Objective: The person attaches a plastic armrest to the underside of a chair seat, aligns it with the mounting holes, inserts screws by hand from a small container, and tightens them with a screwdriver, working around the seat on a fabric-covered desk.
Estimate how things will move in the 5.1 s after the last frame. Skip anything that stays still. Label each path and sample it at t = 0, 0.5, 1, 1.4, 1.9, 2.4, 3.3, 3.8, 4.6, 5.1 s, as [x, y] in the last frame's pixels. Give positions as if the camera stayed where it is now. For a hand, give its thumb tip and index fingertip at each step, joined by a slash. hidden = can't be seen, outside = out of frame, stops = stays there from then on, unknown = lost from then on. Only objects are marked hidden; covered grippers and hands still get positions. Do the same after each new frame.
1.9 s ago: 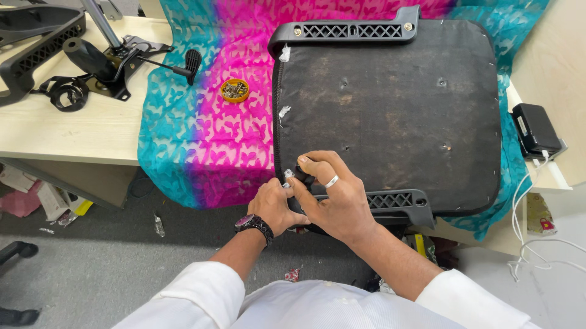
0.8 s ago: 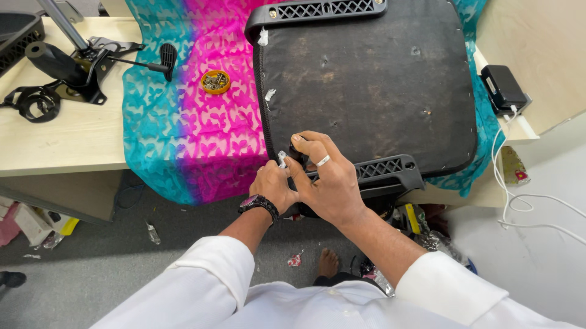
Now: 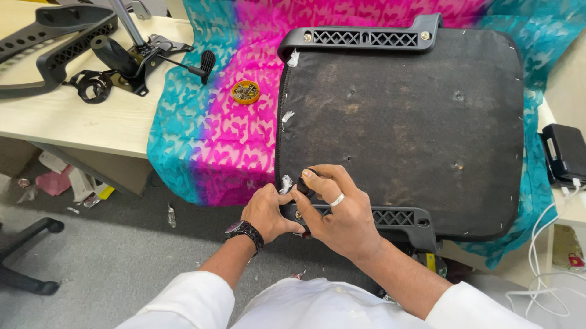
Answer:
black-handled screwdriver: [306, 185] [304, 187] [290, 196] [283, 201] [293, 197] [293, 199] [315, 206] [308, 209] [284, 232] [285, 217]
right hand: [296, 193]/[305, 174] [299, 198]/[305, 176] [284, 207]/[290, 190] [279, 207]/[285, 193] [284, 206]/[295, 192] [284, 210]/[295, 189] [308, 215]/[325, 197] [303, 218]/[318, 200] [284, 249]/[285, 233] [281, 226]/[289, 208]

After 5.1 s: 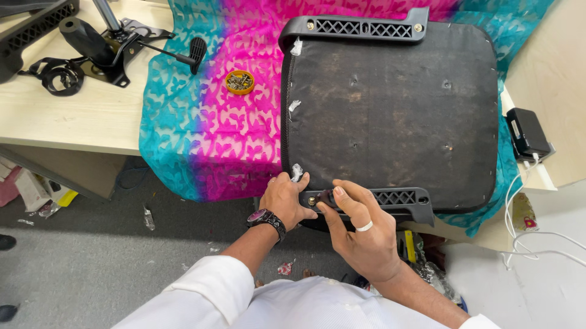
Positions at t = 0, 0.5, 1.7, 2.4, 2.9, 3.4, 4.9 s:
black-handled screwdriver: [328, 197] [331, 191] [328, 181] [332, 182] [331, 186] [329, 191] [323, 201]
right hand: [321, 208]/[335, 188] [320, 199]/[334, 181] [320, 192]/[333, 174] [321, 189]/[339, 171] [323, 196]/[338, 178] [322, 203]/[337, 185] [315, 212]/[329, 196]

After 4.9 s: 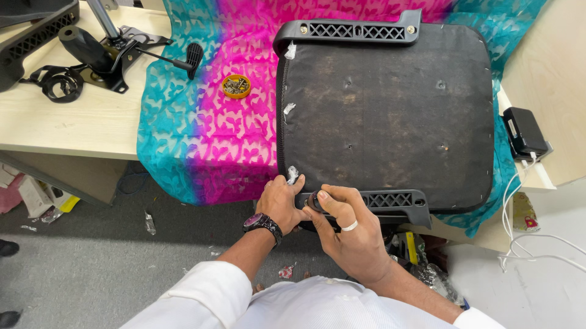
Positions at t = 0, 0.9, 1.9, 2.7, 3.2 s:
left hand: [313, 217]/[302, 177] [309, 217]/[307, 185] stops

